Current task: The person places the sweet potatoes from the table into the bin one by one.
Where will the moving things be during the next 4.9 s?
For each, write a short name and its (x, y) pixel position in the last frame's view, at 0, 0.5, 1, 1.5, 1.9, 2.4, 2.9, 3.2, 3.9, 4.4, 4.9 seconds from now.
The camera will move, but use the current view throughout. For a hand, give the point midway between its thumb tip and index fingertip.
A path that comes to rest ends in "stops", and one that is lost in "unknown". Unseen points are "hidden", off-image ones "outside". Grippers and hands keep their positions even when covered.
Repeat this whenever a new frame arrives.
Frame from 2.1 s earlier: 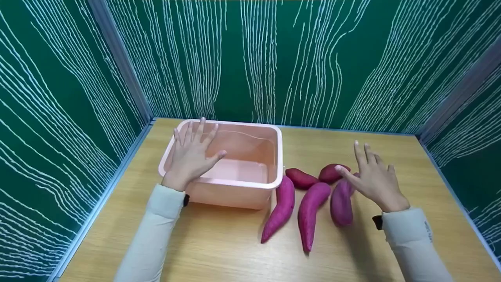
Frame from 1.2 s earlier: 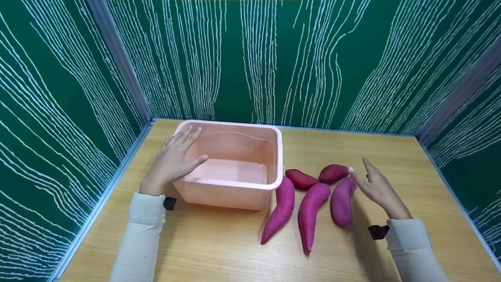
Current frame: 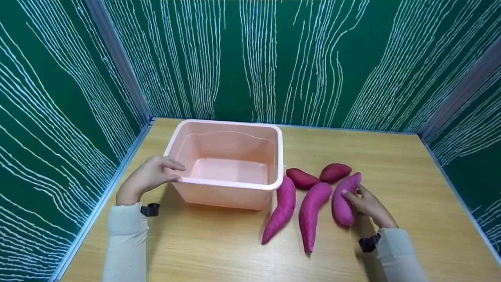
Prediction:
plump purple sweet potato: (343, 200) (342, 200) (342, 199) (342, 199) (342, 199) (342, 199) (341, 199) (342, 198) (342, 192) (339, 186) (334, 178)
right hand: (359, 185) (358, 185) (358, 188) (357, 189) (357, 188) (357, 188) (357, 188) (358, 188) (357, 183) (355, 177) (349, 169)

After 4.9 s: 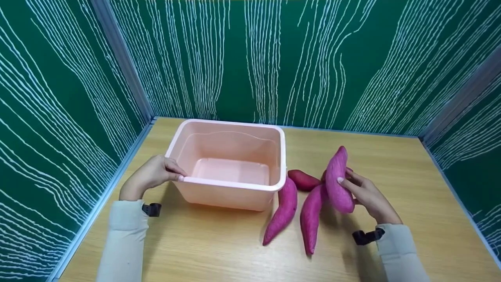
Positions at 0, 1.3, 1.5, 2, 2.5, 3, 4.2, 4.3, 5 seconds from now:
plump purple sweet potato: (337, 180) (321, 159) (318, 158) (306, 150) (290, 145) (276, 141) (250, 141) (249, 142) (243, 146)
right hand: (352, 171) (337, 154) (333, 151) (321, 144) (306, 138) (291, 136) (259, 136) (258, 137) (255, 143)

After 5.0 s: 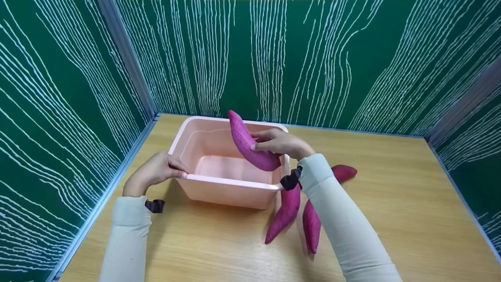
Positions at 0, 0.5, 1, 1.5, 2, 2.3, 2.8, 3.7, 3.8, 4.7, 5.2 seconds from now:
plump purple sweet potato: (248, 145) (229, 179) (229, 179) (229, 179) (229, 179) (229, 179) (229, 179) hidden hidden hidden hidden
right hand: (259, 141) (263, 141) (263, 142) (267, 143) (276, 142) (285, 140) (306, 142) (329, 163) (333, 165) (345, 190) (338, 195)

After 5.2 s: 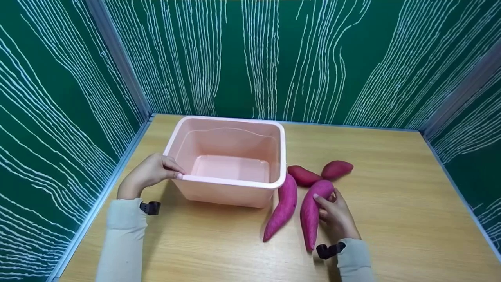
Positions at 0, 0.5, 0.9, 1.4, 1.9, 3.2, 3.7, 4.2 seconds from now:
long tapered magenta sweet potato: (311, 211) (310, 211) (310, 211) (310, 211) (310, 210) (312, 210) (311, 203) (312, 194)
right hand: (335, 190) (329, 190) (328, 192) (329, 193) (327, 193) (333, 188) (328, 183) (330, 173)

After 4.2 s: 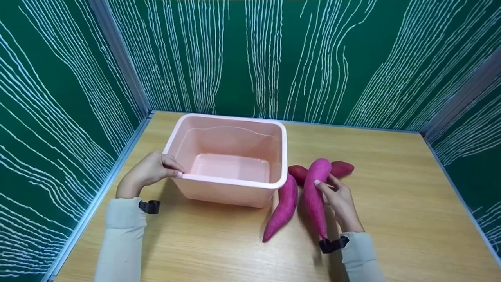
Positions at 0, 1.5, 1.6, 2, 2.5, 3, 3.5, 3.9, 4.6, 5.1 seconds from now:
long tapered magenta sweet potato: (313, 195) (315, 170) (315, 168) (311, 160) (303, 149) (294, 143) (284, 136) (274, 132) (260, 129) (250, 128)
right hand: (331, 174) (328, 150) (329, 149) (324, 141) (313, 130) (302, 124) (291, 119) (280, 114) (265, 112) (256, 112)

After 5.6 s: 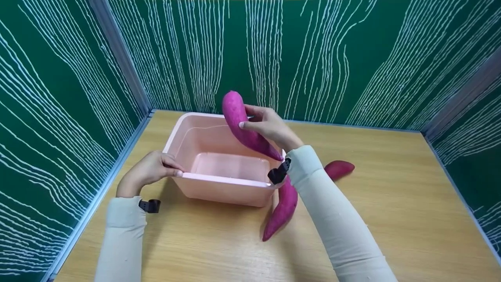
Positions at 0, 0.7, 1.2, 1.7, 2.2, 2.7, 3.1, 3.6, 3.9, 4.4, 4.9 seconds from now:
long tapered magenta sweet potato: (243, 130) (238, 134) (239, 137) (238, 159) stops
right hand: (248, 114) (243, 120) (244, 123) (245, 125) (245, 130) (250, 127) (259, 125) (274, 123) (286, 124) (307, 133) (314, 150)

